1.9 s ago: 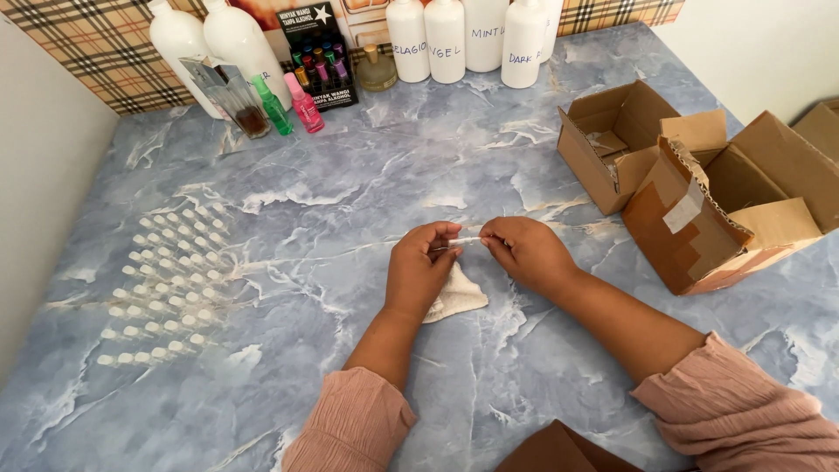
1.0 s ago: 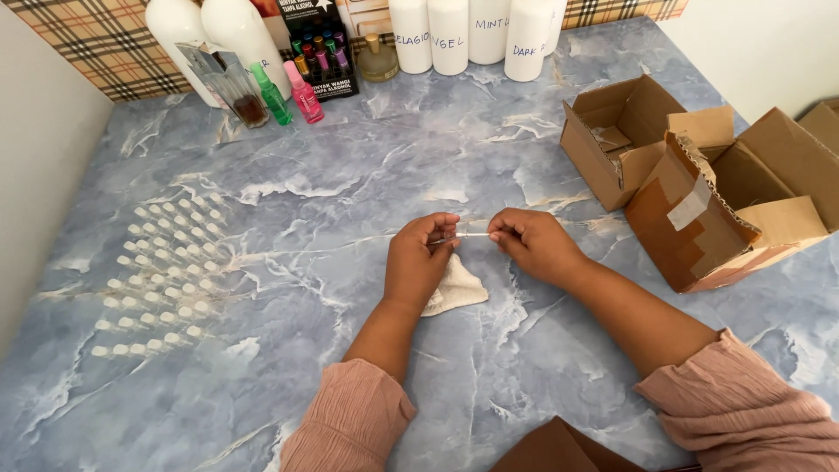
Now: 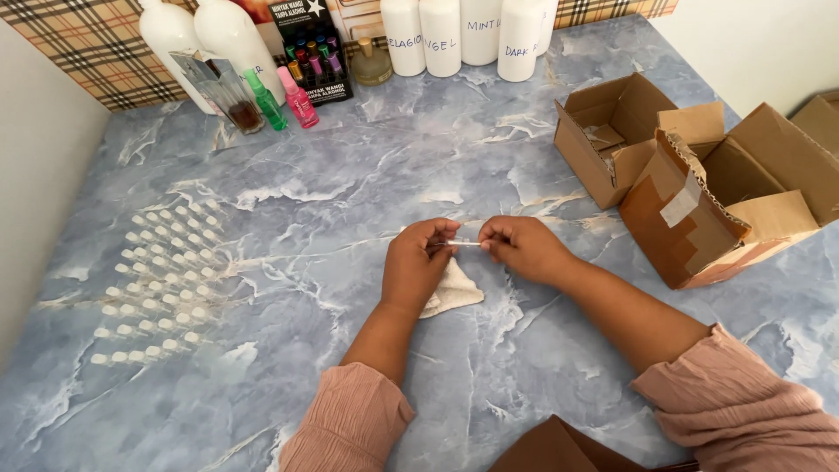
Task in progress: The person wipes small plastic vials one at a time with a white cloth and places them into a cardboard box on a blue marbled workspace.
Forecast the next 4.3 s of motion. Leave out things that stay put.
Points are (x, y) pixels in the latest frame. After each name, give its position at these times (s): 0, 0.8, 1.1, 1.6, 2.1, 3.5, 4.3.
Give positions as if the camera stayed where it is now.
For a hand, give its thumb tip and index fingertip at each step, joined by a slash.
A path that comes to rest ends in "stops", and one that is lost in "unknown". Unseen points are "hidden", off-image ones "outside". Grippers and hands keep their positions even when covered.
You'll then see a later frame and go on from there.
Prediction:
small clear vial: (440, 243) (427, 227) (429, 223) (403, 210) (423, 207) (438, 210) hidden
white cotton swab: (468, 244) (454, 331) (454, 361) stops
left hand: (454, 248)/(455, 226) (440, 227)/(439, 210) (440, 226)/(438, 208) (415, 214)/(407, 197) (423, 213)/(421, 195) (437, 219)/(419, 182) (569, 108)/(578, 91)
right hand: (486, 246)/(484, 246) (465, 328)/(467, 323) (473, 260)/(464, 252) (456, 230)/(450, 212) (441, 213)/(430, 199) (456, 211)/(447, 189) (617, 25)/(595, 23)

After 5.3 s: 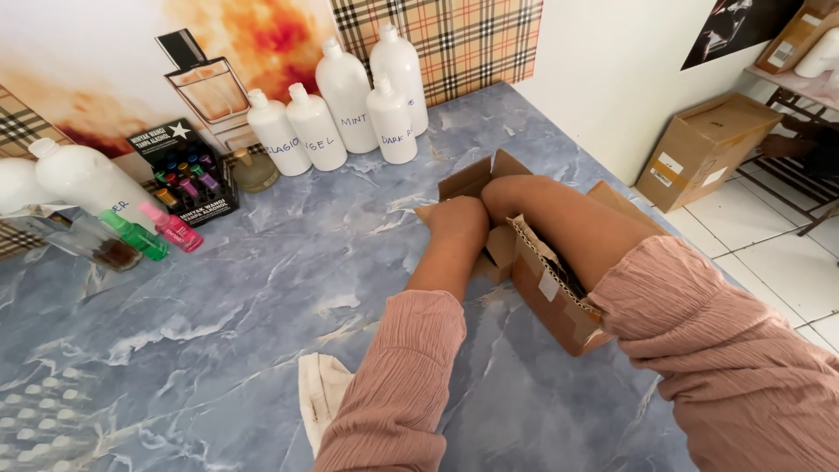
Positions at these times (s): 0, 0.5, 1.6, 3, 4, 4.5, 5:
white cotton swab: outside outside outside (358, 397) (363, 397) (354, 401) (359, 451)
small white spray cap with tube: hidden hidden (345, 394) (332, 390) (341, 388) (334, 391) (309, 387)
left hand: (461, 233)/(470, 227) (469, 196)/(478, 190) (346, 396)/(342, 370) (322, 391)/(335, 374) (335, 395)/(344, 377) (328, 392)/(338, 374) (297, 391)/(308, 367)
right hand: (509, 217)/(508, 211) (476, 202)/(472, 191) (367, 403)/(352, 363) (358, 396)/(348, 378) (359, 390)/(362, 395) (362, 393)/(364, 399) (363, 464)/(369, 462)

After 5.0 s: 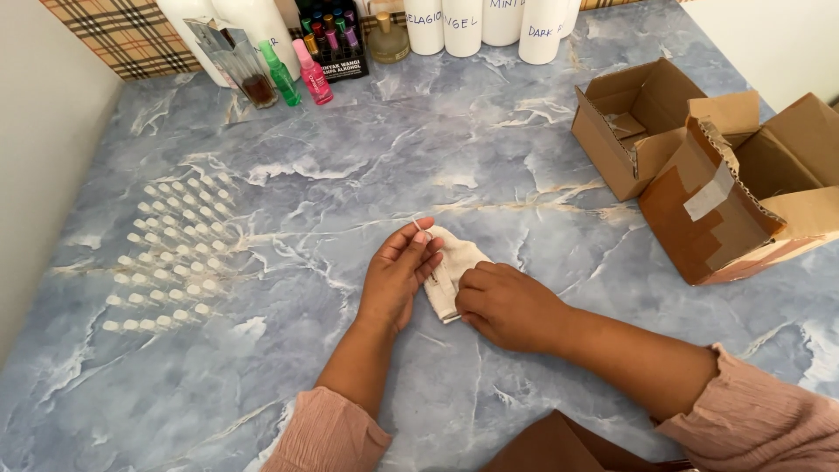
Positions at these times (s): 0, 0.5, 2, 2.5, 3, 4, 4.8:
white cotton swab: (473, 295) (468, 337) stops
white cloth: (452, 269) (452, 269) (482, 286) (484, 287) (483, 285) (473, 288) (459, 288)
small white spray cap with tube: (429, 236) (426, 234) (467, 260) (467, 259) (466, 249) (429, 233) (462, 147)
left hand: (421, 234)/(428, 220) (425, 237)/(428, 219) (467, 268)/(461, 245) (470, 269)/(462, 246) (456, 253)/(462, 242) (423, 233)/(422, 215) (447, 191)/(437, 158)
right hand: (463, 314)/(469, 313) (463, 302)/(464, 300) (477, 259)/(480, 251) (479, 258)/(480, 249) (477, 254)/(483, 247) (448, 277)/(446, 255) (463, 152)/(462, 135)

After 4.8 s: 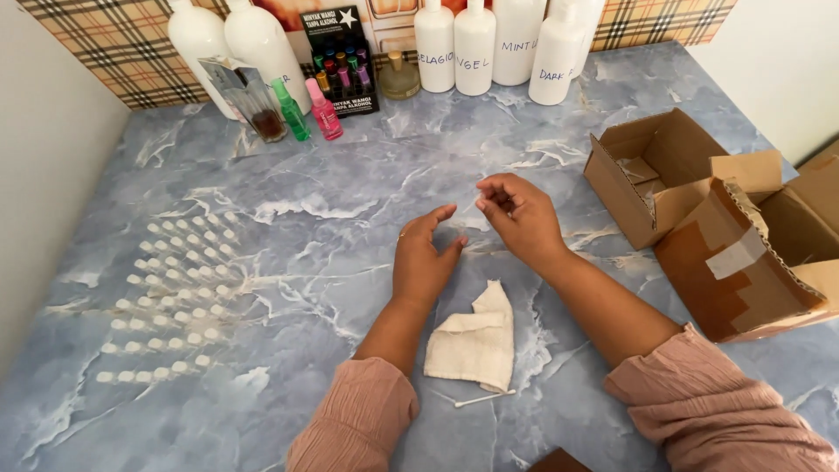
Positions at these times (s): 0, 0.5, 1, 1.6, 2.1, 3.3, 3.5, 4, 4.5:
small clear vial: (463, 233) (463, 234) (463, 233) (461, 236) (460, 234) (522, 201) (526, 201) (536, 208) (517, 206)
small white spray cap with tube: (480, 197) (470, 219) (469, 222) (463, 223) (460, 220) (531, 179) (536, 175) (538, 174) (515, 183)
left hand: (463, 241)/(453, 207) (463, 245)/(460, 225) (462, 243)/(462, 227) (460, 245)/(460, 229) (462, 237)/(460, 225) (517, 223)/(493, 188) (516, 221)/(485, 178) (511, 214)/(509, 178) (517, 220)/(490, 180)
right hand: (480, 202)/(480, 186) (475, 213)/(471, 208) (471, 219)/(468, 217) (465, 226)/(464, 226) (470, 240)/(457, 213) (539, 224)/(546, 170) (539, 224)/(546, 164) (537, 232)/(552, 164) (536, 221)/(530, 177)

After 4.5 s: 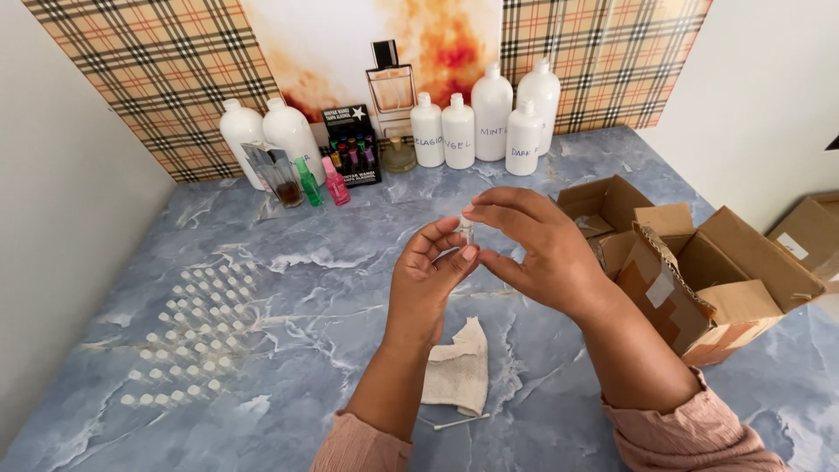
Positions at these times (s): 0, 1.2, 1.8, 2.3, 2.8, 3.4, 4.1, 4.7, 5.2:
small clear vial: (467, 237) (398, 292) (151, 432) (124, 425) stops
small white spray cap with tube: (465, 222) (395, 279) (143, 422) (115, 416) (120, 410) (124, 409) (123, 413) stops
left hand: (471, 250)/(453, 224) (392, 302)/(390, 286) (153, 439)/(141, 428) (126, 430)/(120, 422) (132, 429)/(123, 416) (135, 430)/(125, 416) (136, 430)/(124, 420) (146, 438)/(109, 425) (20, 467)/outside
right hand: (479, 246)/(467, 213) (405, 295)/(404, 287) (188, 458)/(162, 421) (147, 461)/(131, 420) (146, 461)/(132, 423) (145, 462)/(138, 429) (146, 462)/(136, 430) (165, 451)/(159, 435) outside

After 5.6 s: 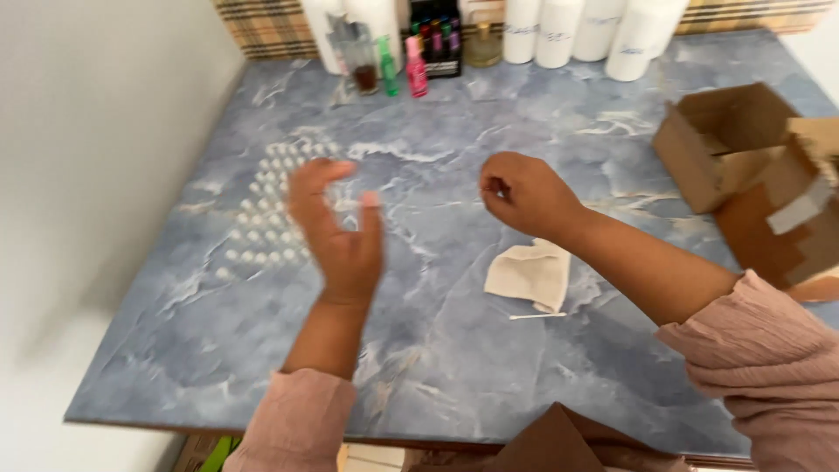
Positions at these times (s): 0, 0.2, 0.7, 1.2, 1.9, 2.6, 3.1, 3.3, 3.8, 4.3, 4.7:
left hand: (372, 196)/(347, 168) (531, 197)/(528, 163) (562, 198)/(564, 180) (565, 207)/(564, 180) (564, 208)/(564, 181) (566, 207)/(566, 181) (619, 175)/(625, 145) (747, 138)/(765, 97) (838, 163)/(834, 165) (818, 165)/(795, 169) (803, 180)/(781, 181)
right hand: (486, 193)/(487, 189) (549, 201)/(547, 190) (548, 214)/(547, 209) (553, 215)/(549, 209) (554, 216)/(551, 210) (554, 216)/(550, 211) (592, 180)/(584, 169) (693, 154)/(684, 130) outside (837, 216)/(817, 225) (838, 201)/(829, 218)

